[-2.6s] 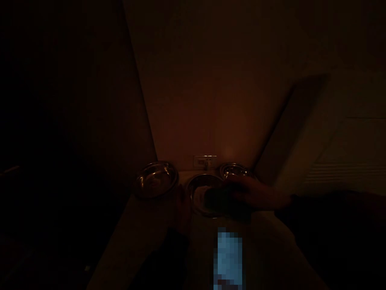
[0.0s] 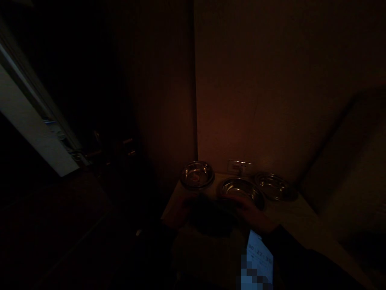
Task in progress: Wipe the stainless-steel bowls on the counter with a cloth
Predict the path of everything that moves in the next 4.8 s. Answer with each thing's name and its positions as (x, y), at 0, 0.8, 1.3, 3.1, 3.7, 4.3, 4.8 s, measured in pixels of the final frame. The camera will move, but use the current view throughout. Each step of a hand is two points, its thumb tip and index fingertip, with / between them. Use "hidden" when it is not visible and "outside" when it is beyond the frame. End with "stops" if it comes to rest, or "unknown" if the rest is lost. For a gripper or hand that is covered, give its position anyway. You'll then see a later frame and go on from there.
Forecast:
dark green cloth: (212, 215) (212, 227) (210, 228) hidden hidden hidden hidden
stainless-steel bowl: (241, 194) (241, 194) (241, 194) (246, 196) (250, 195) (247, 190) (248, 203)
left hand: (203, 205)/(206, 197) (198, 206)/(194, 198) (210, 235)/(208, 216) unknown
right hand: (226, 207)/(218, 199) (219, 220)/(216, 214) (223, 228)/(219, 222) (271, 196)/(265, 191) (276, 193)/(270, 189) (275, 194)/(267, 191) (272, 195)/(264, 191)

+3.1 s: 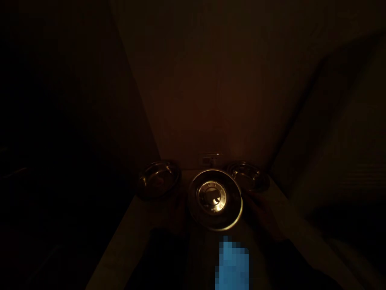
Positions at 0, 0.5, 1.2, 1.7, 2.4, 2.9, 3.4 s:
stainless-steel bowl: (215, 200) (219, 198) (216, 190) (219, 204) (215, 203) stops
right hand: (242, 194)/(236, 187) (247, 190)/(242, 184) (246, 192)/(238, 186) (244, 191)/(236, 187) (250, 192)/(243, 191) (282, 175)/(274, 179) unknown

